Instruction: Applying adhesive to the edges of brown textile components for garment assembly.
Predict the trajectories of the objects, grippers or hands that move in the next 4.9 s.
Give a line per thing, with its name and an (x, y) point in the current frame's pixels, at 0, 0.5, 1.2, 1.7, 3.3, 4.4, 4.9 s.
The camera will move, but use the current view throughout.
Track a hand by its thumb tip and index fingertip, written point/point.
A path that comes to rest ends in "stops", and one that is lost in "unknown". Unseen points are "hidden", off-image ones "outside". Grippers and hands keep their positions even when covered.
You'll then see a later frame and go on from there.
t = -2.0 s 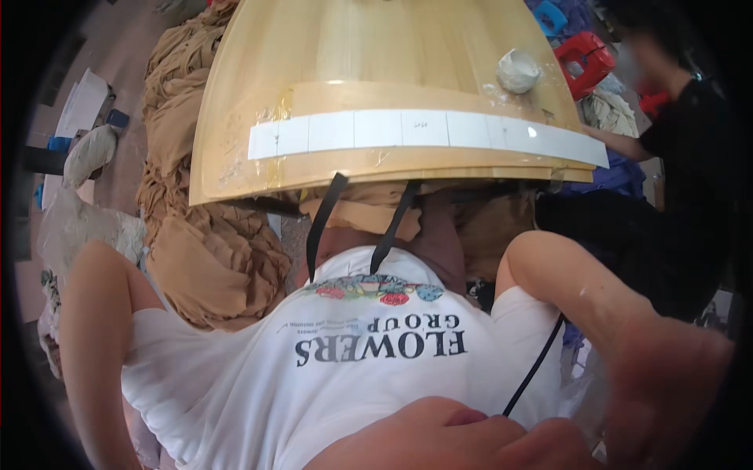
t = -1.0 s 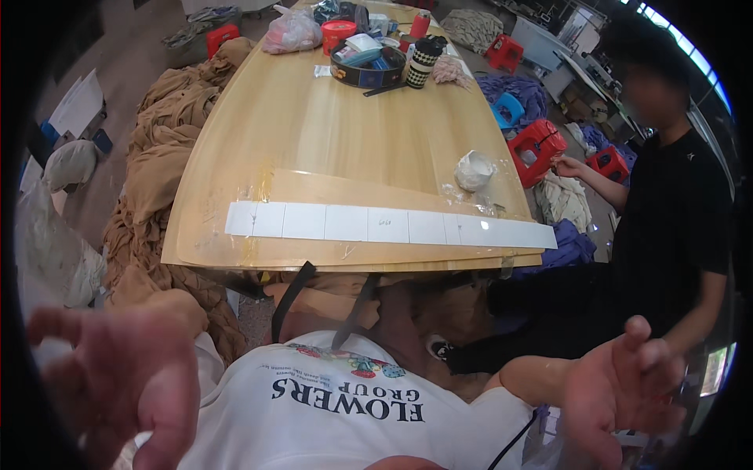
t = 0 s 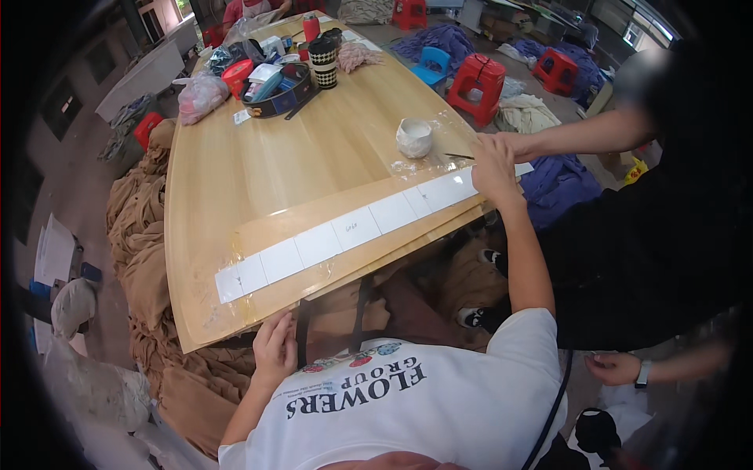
brown knit sweater: (344, 317) (344, 317) (344, 317) (348, 319) (250, 311) (417, 305) (354, 293)
thin glue applicator stick: (460, 156) (483, 130) (423, 130) hidden (437, 131) stops
left hand: (289, 334)/(290, 317) (308, 314)/(317, 299) (287, 347)/(281, 329) (287, 352)/(273, 342) unknown
right hand: (477, 166)/(474, 147) (479, 135)/(481, 123) (429, 124)/(423, 109) (527, 164)/(495, 193) (439, 314)/(445, 286) (543, 260)/(537, 253) (445, 176)/(440, 173)

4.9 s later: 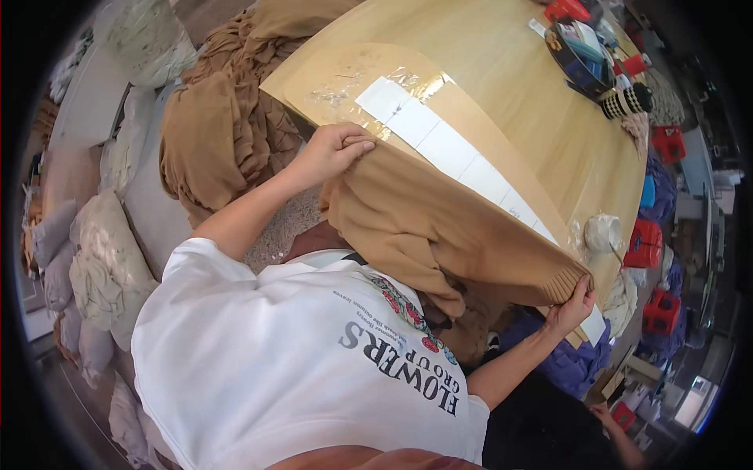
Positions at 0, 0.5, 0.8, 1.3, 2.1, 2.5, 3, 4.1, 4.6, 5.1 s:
brown knit sweater: (435, 229) (452, 231) (453, 240) (465, 247) (451, 242) (444, 215) (428, 205) (437, 211) (441, 205) (441, 205)
thin glue applicator stick: (616, 251) (616, 251) (616, 251) (616, 251) (616, 251) (616, 251) (616, 251) (616, 251) (616, 251) (615, 235)
left hand: (370, 144)/(370, 143) (401, 157)/(399, 157) (414, 192)/(413, 190) (426, 206)/(427, 202) (404, 206)/(406, 203) (384, 114)/(380, 115) (389, 100)/(387, 99) (531, 284)/(549, 269) (533, 289)/(549, 266) (528, 299)/(548, 273)
right hand: (588, 280)/(588, 273) outside (608, 245)/(614, 233) (594, 218)/(597, 219) (530, 297)/(542, 290) (578, 282)/(584, 279) (558, 259)/(561, 259) (550, 268)/(560, 267) (550, 265)/(559, 266) (611, 234)/(610, 231)

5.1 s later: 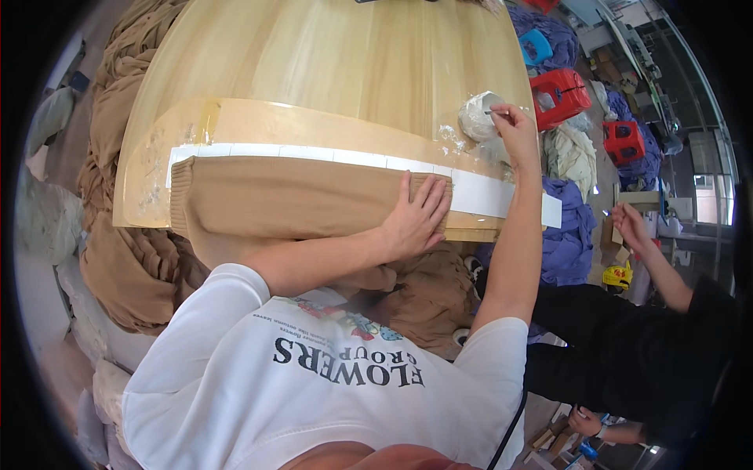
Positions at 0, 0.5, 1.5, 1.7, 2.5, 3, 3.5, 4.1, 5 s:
brown knit sweater: (306, 202) (305, 206) (304, 200) (300, 199) (276, 203) (281, 201) (281, 204) (281, 208) (296, 266)
thin glue applicator stick: (499, 113) (509, 113) (462, 187) (454, 183) (332, 166) (271, 162) (211, 166) (519, 113) hidden
right hand: (496, 113)/(494, 111) (514, 111)/(512, 113) (468, 184)/(472, 182) (462, 182)/(466, 180) (351, 166)/(356, 159) (296, 157)/(300, 149) (239, 155)/(239, 148) (521, 95)/(535, 98) (271, 253)/(244, 220)

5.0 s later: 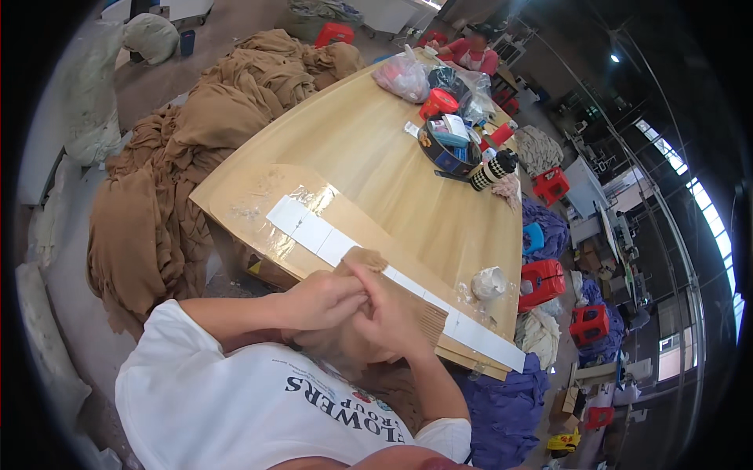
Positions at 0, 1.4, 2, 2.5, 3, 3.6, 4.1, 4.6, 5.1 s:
brown knit sweater: (382, 317) (468, 174) (392, 197) (371, 216) (379, 223) (371, 240) (380, 250) (375, 249) (375, 242)
left hand: (350, 294)/(358, 287) (514, 10)/(530, 24) (326, 139)/(325, 144) (298, 205)/(299, 204) (290, 219)/(291, 211) (433, 329)/(438, 326) (435, 333)/(441, 329) (426, 352)/(445, 339) (427, 353)/(445, 342)
right hand: (365, 304)/(361, 275) (506, 190)/(512, 180) (429, 260)/(427, 250) (446, 307)/(445, 294) (447, 312)/(446, 307) (449, 320)/(452, 312) (449, 316)/(453, 312) (450, 316)/(454, 312) (499, 285)/(501, 280)

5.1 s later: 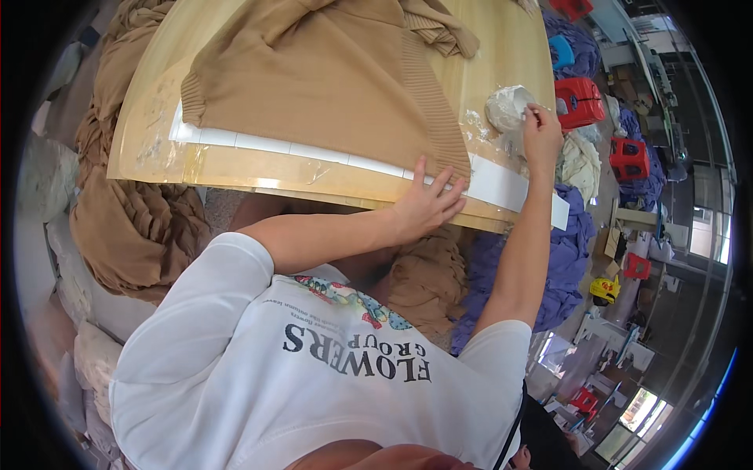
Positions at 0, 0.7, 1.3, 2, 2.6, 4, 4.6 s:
brown knit sweater: (329, 82) (327, 90) (326, 92) (343, 91) (351, 68) outside (108, 221)
thin glue applicator stick: hidden (547, 143) (481, 177) (386, 141) (321, 117) hidden hidden
left hand: (441, 216)/(463, 198) (440, 213)/(461, 196) (445, 214)/(465, 198) (453, 204)/(468, 190) (458, 199)/(462, 182) unknown
right hand: (532, 112)/(533, 105) (578, 159)/(566, 155) (487, 179)/(494, 177) (379, 139)/(385, 133) (306, 117)/(312, 109) (528, 140)/(541, 123) (425, 145)/(425, 126)

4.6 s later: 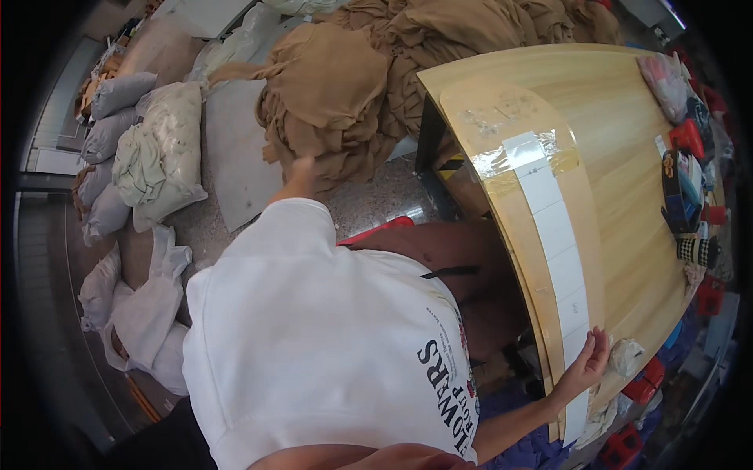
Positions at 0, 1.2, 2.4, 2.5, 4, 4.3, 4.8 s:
left hand: (319, 151)/(312, 154) (420, 202)/(419, 201) (440, 194)/(443, 199) (435, 194)/(439, 199) (469, 260)/(481, 251) (483, 312)/(493, 308) (472, 326)/(476, 326)
right hand: (594, 347)/(602, 336) outside outside outside (488, 340)/(491, 344) (497, 352)/(494, 358) (462, 356)/(463, 360)

